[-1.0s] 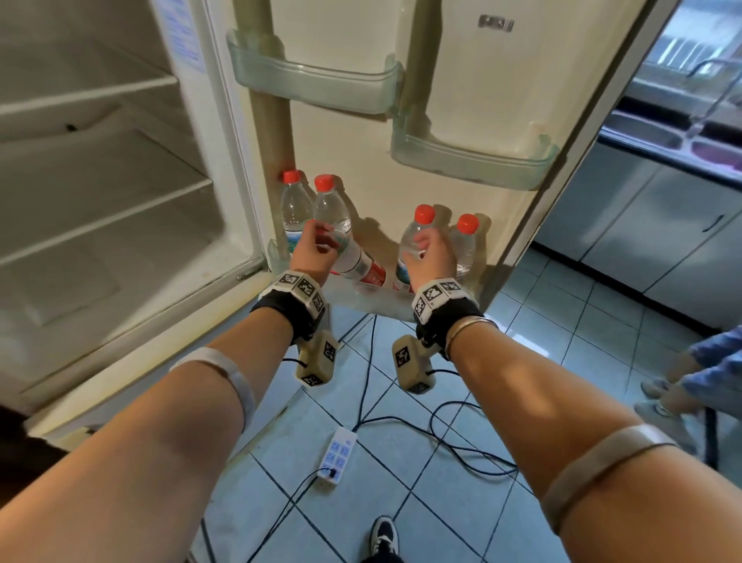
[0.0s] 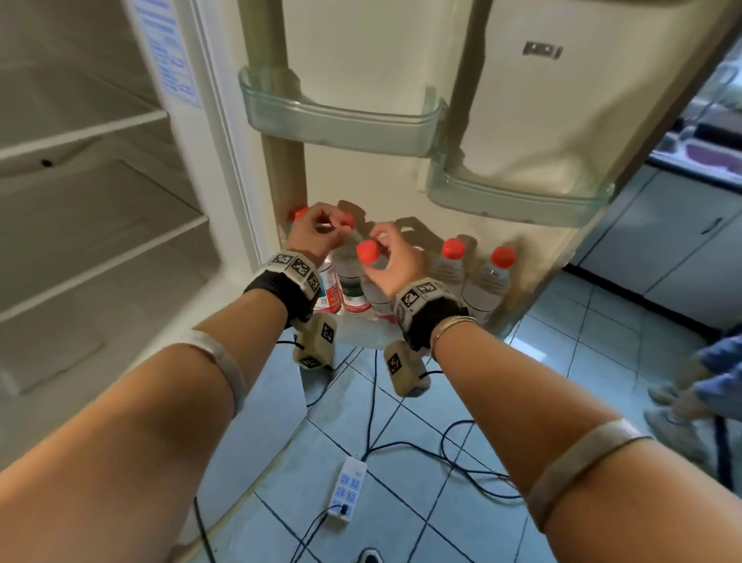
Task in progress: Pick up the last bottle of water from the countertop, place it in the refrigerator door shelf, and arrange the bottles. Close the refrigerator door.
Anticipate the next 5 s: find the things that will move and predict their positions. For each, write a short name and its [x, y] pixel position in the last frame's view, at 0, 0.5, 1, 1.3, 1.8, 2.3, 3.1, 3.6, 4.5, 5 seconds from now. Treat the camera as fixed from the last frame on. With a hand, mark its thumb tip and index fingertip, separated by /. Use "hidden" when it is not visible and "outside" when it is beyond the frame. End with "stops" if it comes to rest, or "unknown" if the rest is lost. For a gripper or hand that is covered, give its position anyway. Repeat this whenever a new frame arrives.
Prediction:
clear water bottle with red cap: [378, 284] [402, 277] [405, 274] [408, 271] [410, 270] [411, 271] stops
clear water bottle with red cap: [350, 267] [366, 270] [369, 270] stops
clear water bottle with red cap: [320, 274] [320, 274] [320, 274] [320, 274] [335, 263] [339, 261] [339, 264] [342, 268] [339, 258] [339, 258]
left hand: [349, 234]/[345, 223] [384, 243]/[384, 221] [378, 251]/[380, 227] [355, 224]/[354, 205] [321, 223]/[335, 205] [348, 231]/[340, 213] [343, 244]/[328, 211] [356, 256]/[346, 236] [389, 267]/[381, 255] [396, 285]/[391, 272]
right hand: [362, 269]/[370, 240] [408, 247]/[410, 229] [413, 245]/[411, 224] [413, 240]/[414, 224] [413, 243]/[415, 226] [413, 246]/[416, 230] [413, 244]/[423, 220] [478, 253]/[493, 231] [561, 210]/[581, 182] [580, 224]/[591, 213]

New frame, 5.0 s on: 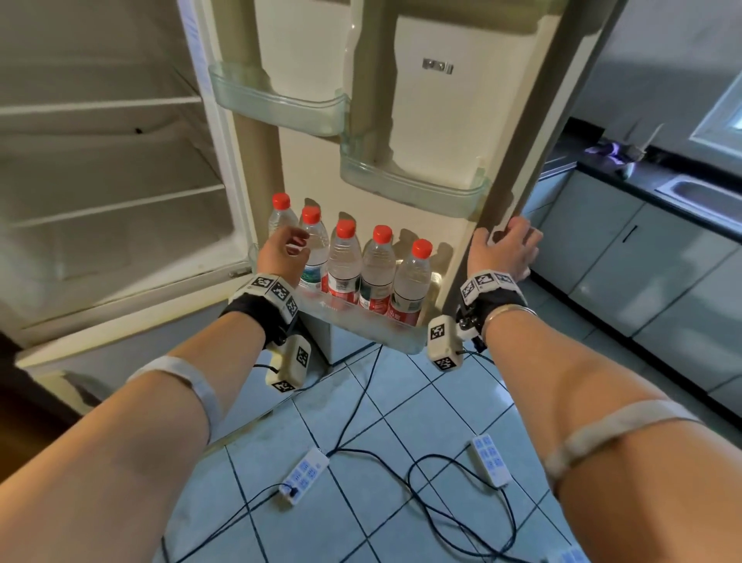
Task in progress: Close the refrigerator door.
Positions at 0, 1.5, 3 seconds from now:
refrigerator door: [388, 160] [79, 236] [26, 91]
left hand: [305, 246]/[306, 236] outside outside
right hand: [485, 231]/[504, 225] [10, 395]/[124, 288] outside

